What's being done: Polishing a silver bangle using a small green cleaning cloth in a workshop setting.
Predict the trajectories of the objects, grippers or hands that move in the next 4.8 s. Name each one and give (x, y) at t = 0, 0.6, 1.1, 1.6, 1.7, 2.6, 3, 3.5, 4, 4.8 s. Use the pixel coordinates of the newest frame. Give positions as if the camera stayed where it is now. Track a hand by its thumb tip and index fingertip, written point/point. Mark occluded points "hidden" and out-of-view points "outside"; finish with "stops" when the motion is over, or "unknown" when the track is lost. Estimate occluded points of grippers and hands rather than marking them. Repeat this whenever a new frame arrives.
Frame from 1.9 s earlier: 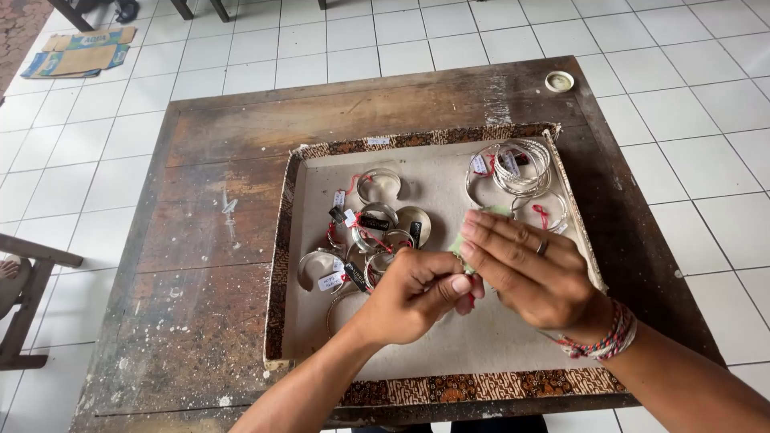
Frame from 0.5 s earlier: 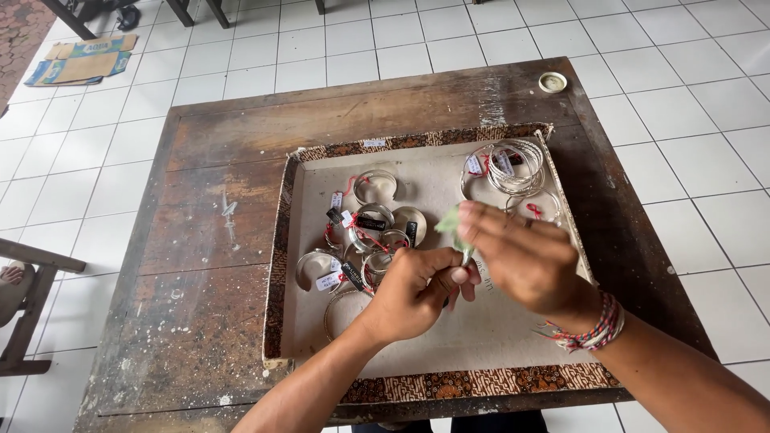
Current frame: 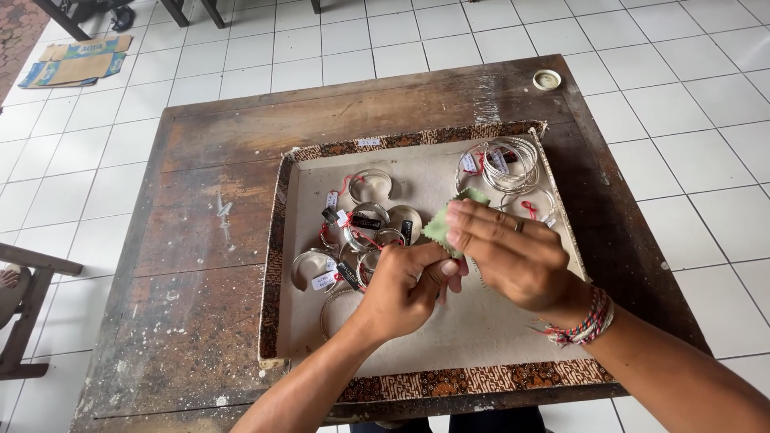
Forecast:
silver bangle with red-string tag: (458, 254) (477, 235) (467, 238) (448, 249) (457, 246) (451, 234) (455, 237) (453, 237) (455, 244) (447, 243)
small green cleaning cloth: (446, 224) (454, 226) (457, 230) (445, 236) (453, 227) (471, 227) (457, 222) (462, 228) (455, 224) (453, 234)
left hand: (457, 260)/(461, 284) (454, 261)/(465, 269) (458, 261)/(459, 270) (450, 252)/(445, 277) (456, 260)/(452, 281) (440, 249)/(443, 268) (447, 251)/(453, 269) (438, 250)/(443, 262) (453, 260)/(457, 273) (446, 252)/(449, 273)
right hand: (460, 239)/(447, 239) (458, 212)/(461, 208) (463, 216)/(465, 207) (460, 234)/(444, 239) (466, 225)/(454, 223) (475, 219)/(460, 208) (471, 216)/(461, 213) (483, 218)/(457, 216) (472, 216)/(458, 214) (469, 225)/(452, 226)

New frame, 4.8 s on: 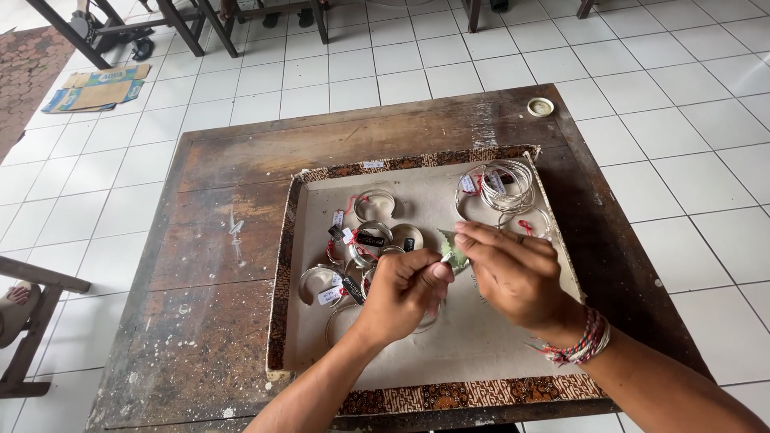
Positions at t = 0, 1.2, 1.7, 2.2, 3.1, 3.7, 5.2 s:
silver bangle with red-string tag: (448, 259) (473, 255) (457, 263) (473, 251) (472, 253) (460, 259) (453, 260)
small green cleaning cloth: (452, 250) (454, 242) (457, 248) (454, 236) (453, 240) (465, 238) (457, 248)
left hand: (447, 267)/(450, 288) (461, 283)/(463, 295) (450, 266)/(454, 291) (461, 281)/(463, 282) (464, 284)/(467, 290) (456, 272)/(454, 300) (450, 267)/(449, 282)
right hand: (468, 241)/(451, 242) (463, 229)/(465, 230) (471, 237)/(458, 240) (462, 234)/(478, 242) (457, 239)/(474, 246) (482, 231)/(471, 227) (472, 238)/(458, 238)

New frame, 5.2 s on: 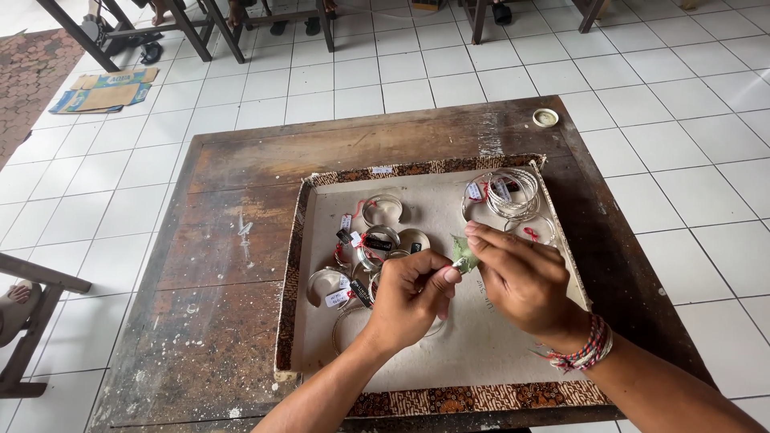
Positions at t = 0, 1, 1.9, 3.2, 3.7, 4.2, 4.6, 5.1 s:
small green cleaning cloth: (463, 253) (487, 283) (468, 292) (465, 285) (468, 286) (483, 288) (473, 287) (484, 278)
left hand: (455, 271)/(455, 286) (435, 261)/(442, 261) (454, 273)/(458, 280) (449, 265)/(455, 268) (454, 271)/(457, 261) (435, 266)/(441, 265) (452, 276)/(457, 277) (440, 270)/(446, 270)
right hand: (479, 243)/(465, 242) (482, 255)/(477, 271) (459, 271)/(465, 288) (456, 262)/(474, 287) (459, 262)/(478, 287) (472, 254)/(490, 285) (462, 265)/(478, 291) (473, 247)/(480, 279)

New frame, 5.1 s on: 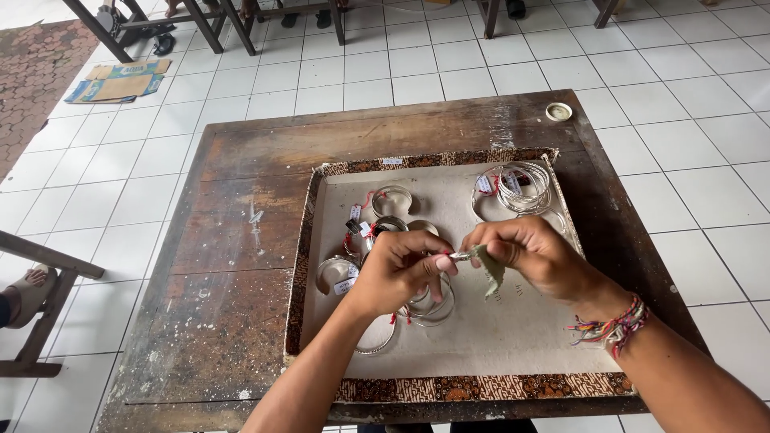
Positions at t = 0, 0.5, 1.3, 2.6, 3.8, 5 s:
small green cleaning cloth: (492, 271) (476, 282) stops
left hand: (448, 262)/(453, 262) (457, 264)/(459, 267) (455, 264)/(455, 270) (456, 266)/(457, 269) (460, 266)/(463, 275) (454, 265)/(456, 268)
right hand: (482, 239)/(488, 272) (466, 260)/(479, 285) (471, 262)/(481, 288) (466, 264)/(474, 279) stops

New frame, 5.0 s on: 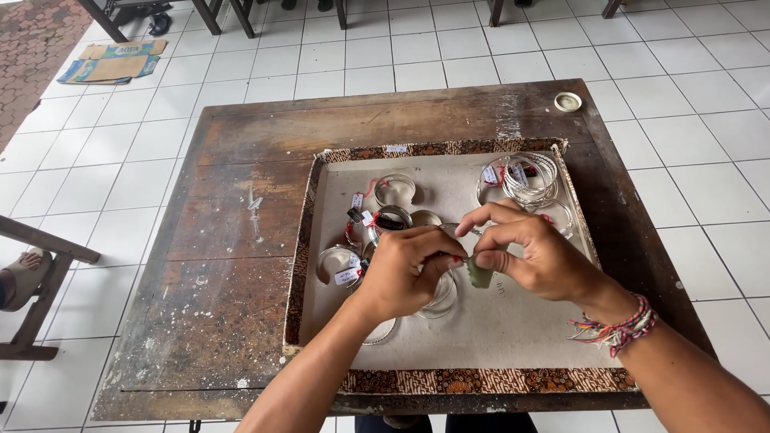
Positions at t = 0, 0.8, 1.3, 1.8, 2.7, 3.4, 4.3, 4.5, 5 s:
small green cleaning cloth: (479, 273) (487, 233) (473, 232) (483, 252) (476, 232) (478, 237) (479, 284) (471, 279) (472, 274)
left hand: (460, 256)/(462, 260) (460, 250)/(461, 251) (461, 242)/(461, 249) (450, 236)/(452, 239) (464, 249)/(461, 253) (453, 260)/(452, 257) (470, 264)/(467, 269) (453, 247)/(458, 248) (462, 255)/(461, 253)
right hand: (473, 260)/(477, 275) (482, 235)/(482, 227) (477, 229)/(475, 219) (487, 233)/(478, 232) (493, 221)/(480, 219) (484, 261)/(484, 256) (472, 272)/(472, 279) (476, 268)/(475, 285) (476, 265)/(480, 279)

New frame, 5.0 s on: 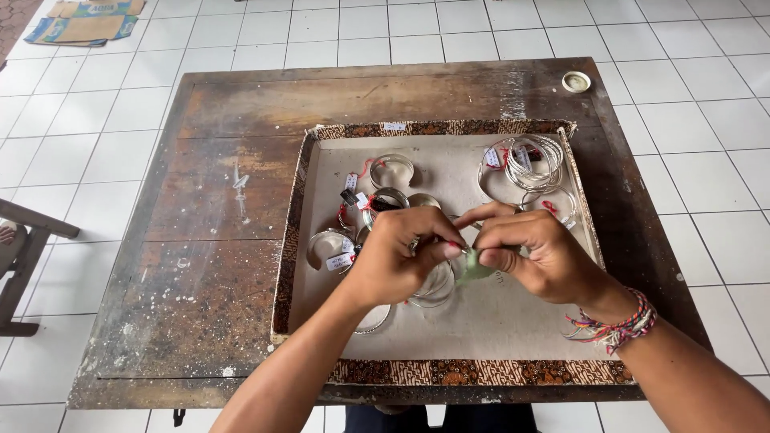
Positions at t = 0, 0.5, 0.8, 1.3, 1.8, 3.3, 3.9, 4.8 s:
small green cleaning cloth: (474, 266) (497, 247) (497, 260) (495, 263) (494, 260) (491, 261) (490, 252) (486, 279)
left hand: (464, 245)/(463, 244) (461, 249)/(465, 228) (462, 242)/(466, 238) (458, 238)/(464, 238) (467, 240)/(471, 211) (464, 241)/(471, 241) (462, 243)/(467, 249) (468, 251)/(473, 255)
right hand: (479, 257)/(481, 271) (507, 243)/(498, 257) (500, 247)/(497, 260) (496, 242)/(493, 264) (502, 244)/(500, 262) (486, 247)/(491, 260) (497, 246)/(495, 256) (488, 257)/(493, 268)

